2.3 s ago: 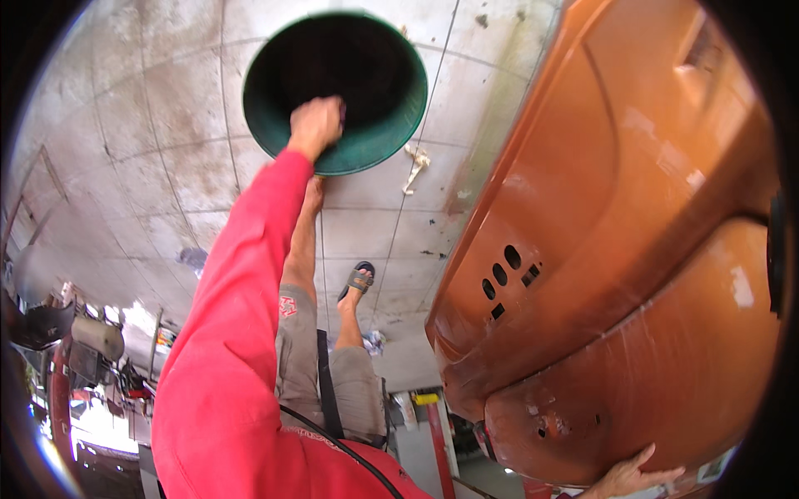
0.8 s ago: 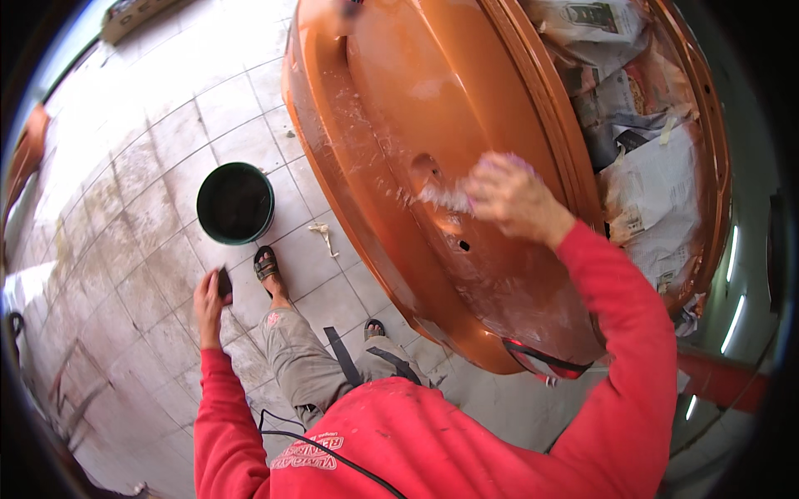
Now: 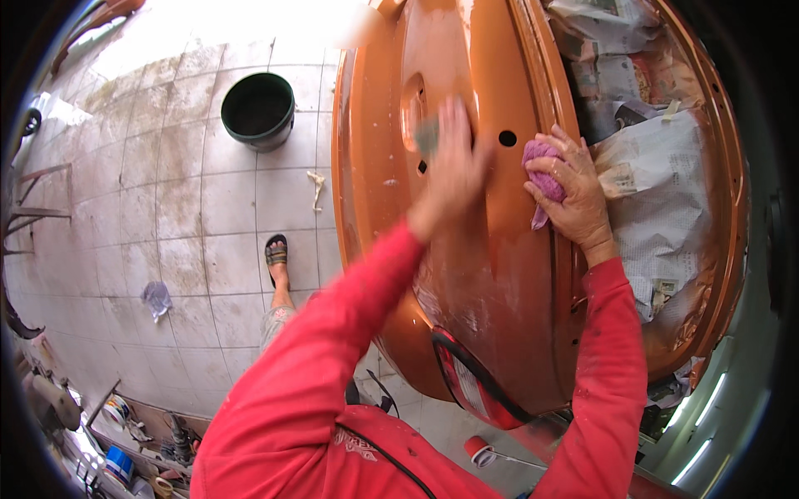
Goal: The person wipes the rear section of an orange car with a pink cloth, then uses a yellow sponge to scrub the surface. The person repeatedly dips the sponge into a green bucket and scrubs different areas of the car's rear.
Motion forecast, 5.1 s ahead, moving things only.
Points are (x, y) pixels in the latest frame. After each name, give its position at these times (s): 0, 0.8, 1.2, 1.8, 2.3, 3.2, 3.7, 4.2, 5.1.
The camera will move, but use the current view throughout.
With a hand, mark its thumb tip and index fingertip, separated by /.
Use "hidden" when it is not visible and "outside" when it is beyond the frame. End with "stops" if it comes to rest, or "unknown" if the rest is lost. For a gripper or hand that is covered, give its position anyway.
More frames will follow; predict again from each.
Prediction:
pink cloth: (543, 170) (554, 172) (550, 145) (553, 147) (551, 153) (554, 156) (550, 152) (527, 127) (520, 115)
yellow sponge with gray sanding face: (429, 136) (431, 286) (412, 278) (402, 237) (394, 187) (398, 237) (404, 210) (380, 169) (374, 187)
left hand: (479, 150)/(478, 116) (480, 296)/(447, 256) (457, 283)/(422, 252) (451, 235)/(413, 208) (438, 177)/(405, 156) (445, 242)/(412, 209) (456, 219)/(422, 187) (420, 157)/(392, 140) (416, 183)/(393, 159)
right hand: (532, 185)/(534, 166) (530, 181)/(547, 161) (522, 136)/(545, 126) (528, 136)/(545, 128) (527, 147)/(545, 138) (533, 152)/(548, 143) (526, 146)/(542, 134) (502, 121)/(519, 108) (492, 111)/(512, 98)

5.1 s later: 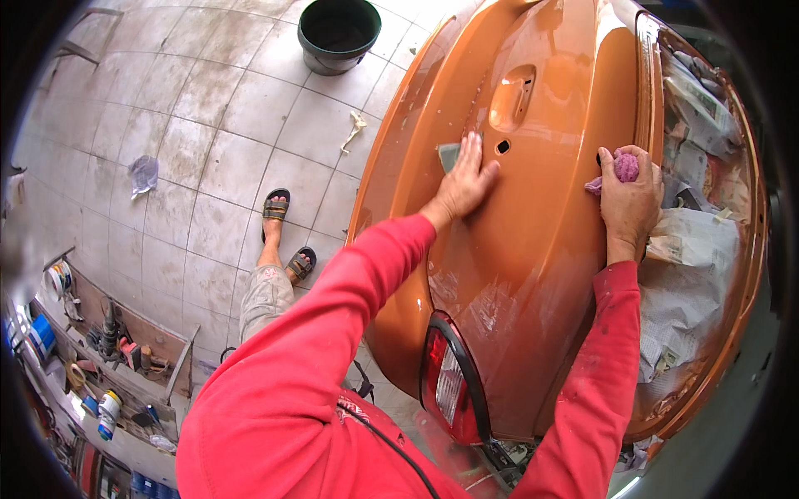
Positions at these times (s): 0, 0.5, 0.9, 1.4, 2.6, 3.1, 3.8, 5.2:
pink cloth: (623, 170) (629, 201) (614, 187) (613, 180) (626, 184) (635, 190) (633, 216) (632, 213)
yellow sponge with gray sanding face: (452, 157) (506, 223) (510, 218) (481, 162) (478, 138) (450, 193) (450, 229) (501, 183)
left hand: (492, 176)/(485, 142) (549, 244)/(526, 195) (550, 241)/(537, 190) (534, 164)/(504, 140) (488, 154)/(496, 135) (486, 222)/(465, 185) (496, 240)/(477, 198) (545, 213)/(522, 170)
right hand: (603, 153)/(624, 153) (613, 182)/(631, 182) (607, 174)/(625, 172) (607, 173)/(625, 172) (607, 164)/(625, 163) (615, 171)/(631, 174) (618, 198)/(637, 198) (613, 198)/(632, 195)

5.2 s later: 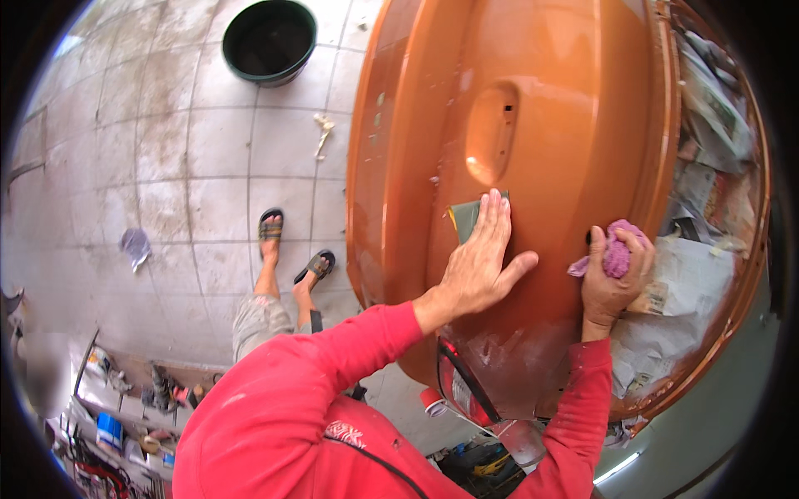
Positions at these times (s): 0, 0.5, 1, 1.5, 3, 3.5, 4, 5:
pink cloth: (617, 252) (614, 251) (619, 251) (621, 243) (514, 406) (554, 405) (558, 406) (555, 390)
yellow sponge with gray sanding face: (469, 218) (448, 199) (447, 193) (428, 70) (528, 293) (532, 310) (469, 306) (468, 258)
left hand: (521, 248)/(491, 194) (514, 232)/(481, 182) (513, 235)/(478, 181) (476, 82)/(470, 64) (556, 314)/(567, 278) (548, 329)/(570, 299) (508, 305)/(516, 287) (476, 261)/(480, 220)
right hand: (597, 229)/(619, 231) (592, 228)/(618, 230) (597, 228)/(619, 230) (601, 224)/(622, 227) (515, 395)/(522, 401) (550, 399)/(559, 405) (558, 398)/(566, 404) (553, 386)/(560, 390)

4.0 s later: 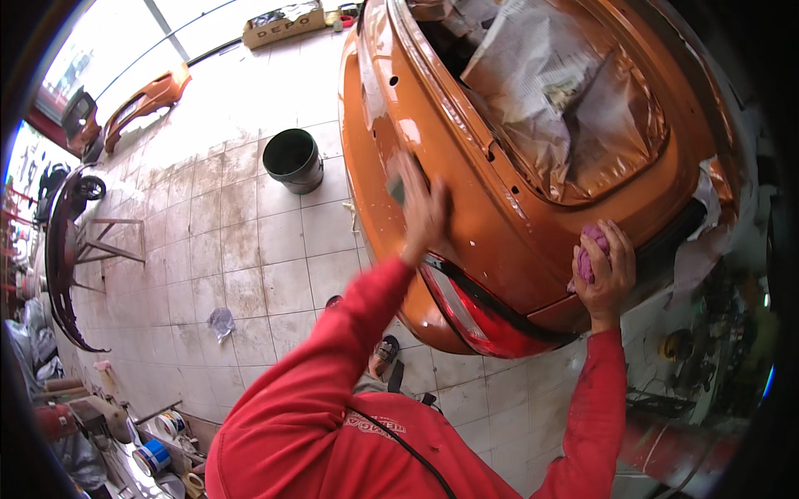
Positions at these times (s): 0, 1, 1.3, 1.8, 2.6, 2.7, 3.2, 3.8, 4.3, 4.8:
pink cloth: (591, 254) (529, 207) (492, 129) (470, 118) (485, 121) (467, 121) (465, 121) (456, 126) (476, 114) (481, 111)
yellow sponge with gray sanding face: (398, 190) (391, 168) (416, 196) (372, 167) (415, 235) (400, 239) (442, 255) (424, 247) (441, 250) (423, 253)
left hand: (440, 182)/(422, 157) (392, 164)/(380, 142) (439, 192)/(416, 173) (407, 158)/(397, 147) (452, 232)/(425, 213) (420, 210)/(401, 216) (468, 217)/(450, 234) (445, 206)/(440, 224) (467, 209)/(440, 223) (434, 216)/(422, 237)
right hand: (585, 247)/(589, 235) (532, 212)/(520, 193) (468, 132)/(474, 104) (463, 125)/(475, 103) (465, 124)/(477, 102) (449, 124)/(459, 102) (455, 124)/(465, 102) (451, 121)/(465, 103) (459, 116)/(471, 95) (461, 118)/(474, 97)

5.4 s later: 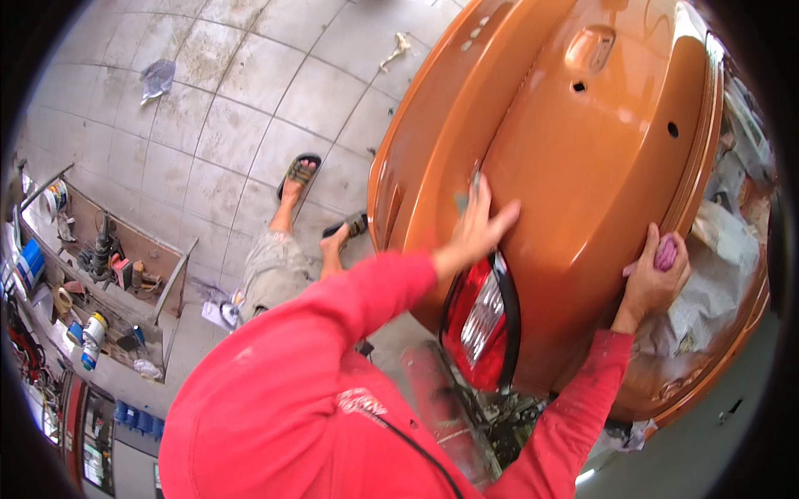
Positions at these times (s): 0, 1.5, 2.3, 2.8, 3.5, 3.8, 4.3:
yellow sponge with gray sanding face: (467, 200) (487, 130) (475, 175) (487, 144) (495, 111) (495, 98) (511, 112)
left hand: (519, 207)/(479, 173) (543, 147)/(502, 118) (527, 190)/(498, 148) (539, 170)/(505, 129) (537, 131)/(514, 96) (541, 122)/(523, 87) (543, 165)/(540, 116)

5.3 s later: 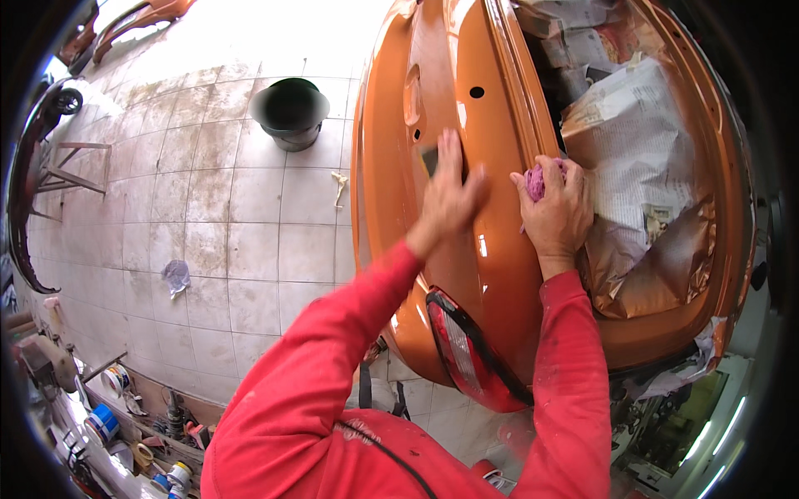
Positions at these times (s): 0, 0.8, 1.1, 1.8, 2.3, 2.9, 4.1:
pink cloth: (536, 182) (537, 179) (532, 186) (342, 119) (229, 96) (261, 68) hidden
yellow sponge with gray sanding face: (433, 161) hidden hidden (188, 186) (219, 62) (254, 38) (186, 93)
left hand: (489, 194)/(457, 149) (347, 188)/(337, 172) (228, 355)/(226, 361) (185, 182)/(185, 165) (221, 68)/(243, 49) (256, 36)/(264, 34) (188, 93)/(186, 91)
right hand: (522, 180)/(545, 163) (531, 175)/(551, 163) (526, 173)/(541, 156) (317, 114)/(335, 119) (219, 66)/(223, 97) (262, 56)/(264, 66) (270, 146)/(272, 156)

